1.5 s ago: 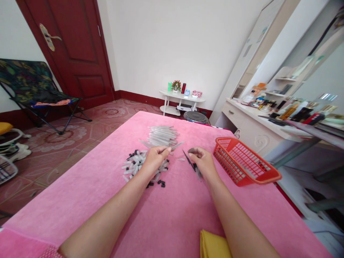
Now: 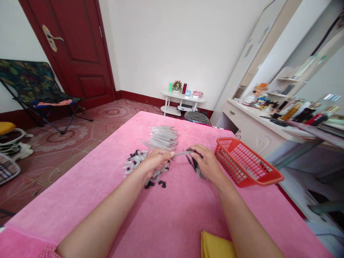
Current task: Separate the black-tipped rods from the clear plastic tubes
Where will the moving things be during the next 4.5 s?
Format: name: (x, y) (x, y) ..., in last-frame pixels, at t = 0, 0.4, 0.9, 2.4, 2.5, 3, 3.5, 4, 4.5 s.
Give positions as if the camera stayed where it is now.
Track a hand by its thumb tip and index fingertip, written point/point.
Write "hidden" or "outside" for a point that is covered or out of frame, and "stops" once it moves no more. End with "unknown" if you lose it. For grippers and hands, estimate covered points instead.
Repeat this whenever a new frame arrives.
left hand: (177, 153)/(171, 162) (178, 154)/(171, 164) (178, 154)/(179, 151) (165, 141)/(166, 143) (161, 139)/(162, 141) (161, 139)/(162, 141) (161, 140)/(162, 142) (156, 139)/(157, 140) (157, 138)/(158, 140)
right hand: (192, 153)/(186, 153) (191, 152)/(187, 156) (197, 153)/(195, 157) (171, 164)/(168, 165) (170, 168)/(167, 168) (189, 164)/(192, 163) (193, 164)/(195, 164) (185, 161)/(182, 162) (184, 163)/(182, 164)

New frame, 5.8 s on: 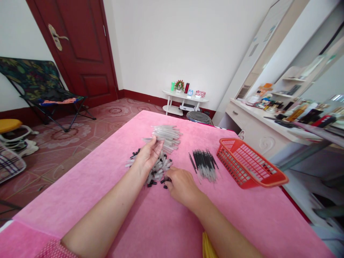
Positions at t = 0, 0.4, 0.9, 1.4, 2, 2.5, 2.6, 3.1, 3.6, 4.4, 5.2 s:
clear pen barrel: (156, 139) (160, 141) (162, 143) (170, 147) (171, 148) (174, 149) (173, 149) (175, 149) (174, 149) (174, 149) (162, 141)
small black end plug: (166, 186) (178, 164) (176, 162) (182, 156) (183, 156) (186, 155) (184, 153) (185, 156) (183, 155) (185, 156) hidden
left hand: (155, 138)/(156, 138) (161, 139)/(162, 140) (163, 140)/(163, 141) (173, 145)/(173, 147) (174, 145)/(173, 148) (176, 147)/(175, 147) (175, 146)/(175, 147) (177, 148)/(175, 148) (176, 147)/(175, 148) (176, 147)/(176, 146) (166, 140)/(168, 136)
right hand: (168, 183)/(166, 182) (179, 167)/(176, 167) (177, 166)/(174, 165) (183, 157)/(182, 155) (184, 157)/(183, 154) (187, 152)/(184, 160) (186, 153)/(184, 158) (185, 153)/(183, 162) (184, 154)/(184, 161) (186, 151)/(184, 161) (162, 180)/(153, 177)

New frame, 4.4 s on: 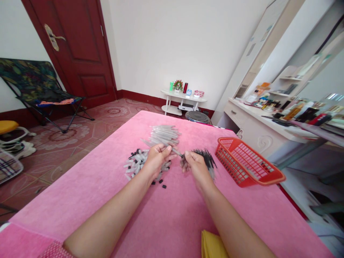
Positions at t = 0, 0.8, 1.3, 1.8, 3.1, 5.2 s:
clear pen barrel: (172, 149) (160, 141) (176, 147) (180, 153) (193, 147) hidden
small black end plug: (183, 156) hidden hidden hidden (182, 141) hidden
clear pen cap: hidden hidden (198, 147) (192, 150) (205, 152) hidden
left hand: (174, 147)/(174, 146) (165, 140)/(167, 136) (177, 148)/(177, 152) (179, 152)/(174, 161) (176, 155)/(177, 143) unknown
right hand: (184, 151)/(182, 161) (161, 180)/(152, 176) (200, 146)/(200, 143) (194, 149)/(192, 146) (206, 154)/(203, 157) (167, 177)/(154, 168)

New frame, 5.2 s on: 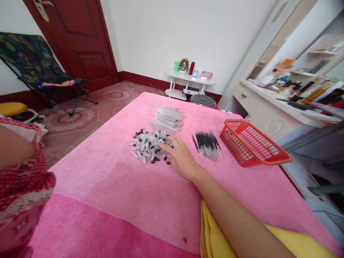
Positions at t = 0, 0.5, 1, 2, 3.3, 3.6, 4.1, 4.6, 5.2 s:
clear pen barrel: hidden hidden hidden (161, 132) (158, 125) (153, 123) (153, 124) (156, 124) (156, 118)
black-tipped refill rod: hidden hidden hidden hidden hidden (197, 144) (183, 135) (175, 134) (161, 117)
right hand: (171, 154)/(158, 145) (159, 156)/(153, 150) (166, 147)/(164, 144) (185, 132)/(182, 131) (171, 134)/(168, 132) (191, 134)/(193, 133) (189, 140)/(186, 141) (182, 137)/(177, 137) (184, 120)/(180, 118)

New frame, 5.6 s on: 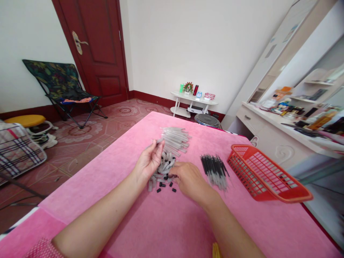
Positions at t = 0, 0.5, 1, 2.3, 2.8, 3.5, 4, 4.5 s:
clear pen barrel: (160, 142) (159, 142) (163, 148) (169, 154) (169, 154) (167, 153) (168, 153) (167, 143)
small black end plug: hidden (170, 184) (184, 153) (184, 157) (184, 157) (181, 158) (181, 156) hidden
left hand: (156, 142)/(156, 141) (156, 144)/(157, 142) (167, 147)/(167, 149) (175, 155)/(173, 152) (174, 154)/(173, 153) (173, 154)/(172, 153) (173, 154)/(173, 154) (169, 149)/(172, 146)
right hand: (177, 178)/(170, 181) (175, 185)/(171, 187) (185, 155)/(181, 151) (185, 155)/(183, 162) (184, 154)/(183, 162) (181, 157)/(182, 162) (181, 156)/(181, 165) (179, 168)/(176, 159)

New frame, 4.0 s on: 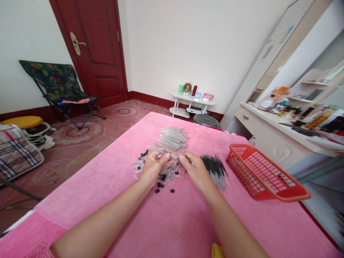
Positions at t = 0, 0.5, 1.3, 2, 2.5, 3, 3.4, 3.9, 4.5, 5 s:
clear pen barrel: (166, 153) (165, 143) (178, 156) (179, 157) (184, 152) (253, 150) hidden hidden hidden hidden
small black end plug: (179, 156) hidden hidden hidden hidden (246, 139) hidden hidden hidden hidden
clear pen cap: hidden (177, 171) (196, 152) (191, 155) (194, 155) hidden hidden hidden hidden hidden
black-tipped refill rod: hidden hidden hidden hidden hidden hidden hidden hidden (200, 163) (192, 158)
left hand: (172, 155)/(171, 154) (167, 149)/(171, 146) (174, 157)/(176, 160) (175, 156)/(175, 165) (186, 155)/(188, 154) (156, 134)/(156, 135) (157, 147)/(163, 145) (158, 149)/(161, 147) (163, 144)/(167, 143) (171, 148)/(176, 148)
right hand: (180, 156)/(180, 165) (178, 168)/(174, 159) (199, 153)/(194, 149) (192, 153)/(189, 159) (193, 155)/(191, 160) (253, 154)/(253, 157) (203, 155)/(200, 152) (187, 166)/(181, 164) (202, 168)/(204, 168) (201, 163)/(196, 162)

